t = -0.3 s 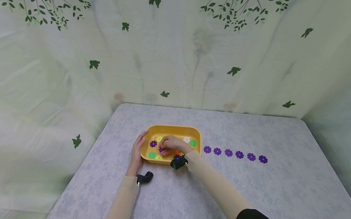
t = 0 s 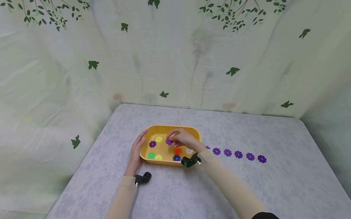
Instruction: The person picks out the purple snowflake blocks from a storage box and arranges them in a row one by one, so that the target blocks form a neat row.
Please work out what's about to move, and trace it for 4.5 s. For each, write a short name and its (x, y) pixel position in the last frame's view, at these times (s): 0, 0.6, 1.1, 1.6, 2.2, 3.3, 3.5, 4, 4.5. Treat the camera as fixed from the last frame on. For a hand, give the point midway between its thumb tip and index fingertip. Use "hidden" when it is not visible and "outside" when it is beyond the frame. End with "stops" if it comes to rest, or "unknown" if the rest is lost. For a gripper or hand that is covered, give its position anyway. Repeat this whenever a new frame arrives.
purple snowflake block: (169, 141) (221, 136) (263, 146) (276, 157) (275, 162) stops
right hand: (164, 138) (216, 133) (258, 142) (271, 154) (262, 147) (162, 137) (155, 138) (149, 139) (147, 143)

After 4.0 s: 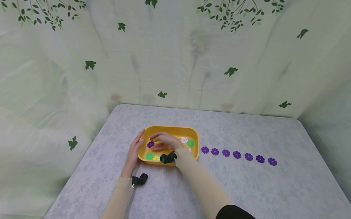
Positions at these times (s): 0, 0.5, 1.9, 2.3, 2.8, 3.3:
purple snowflake block: (151, 145) (152, 146) (177, 132) (208, 134) (250, 144) hidden
right hand: (147, 140) (145, 143) (172, 130) (202, 132) (244, 141) unknown

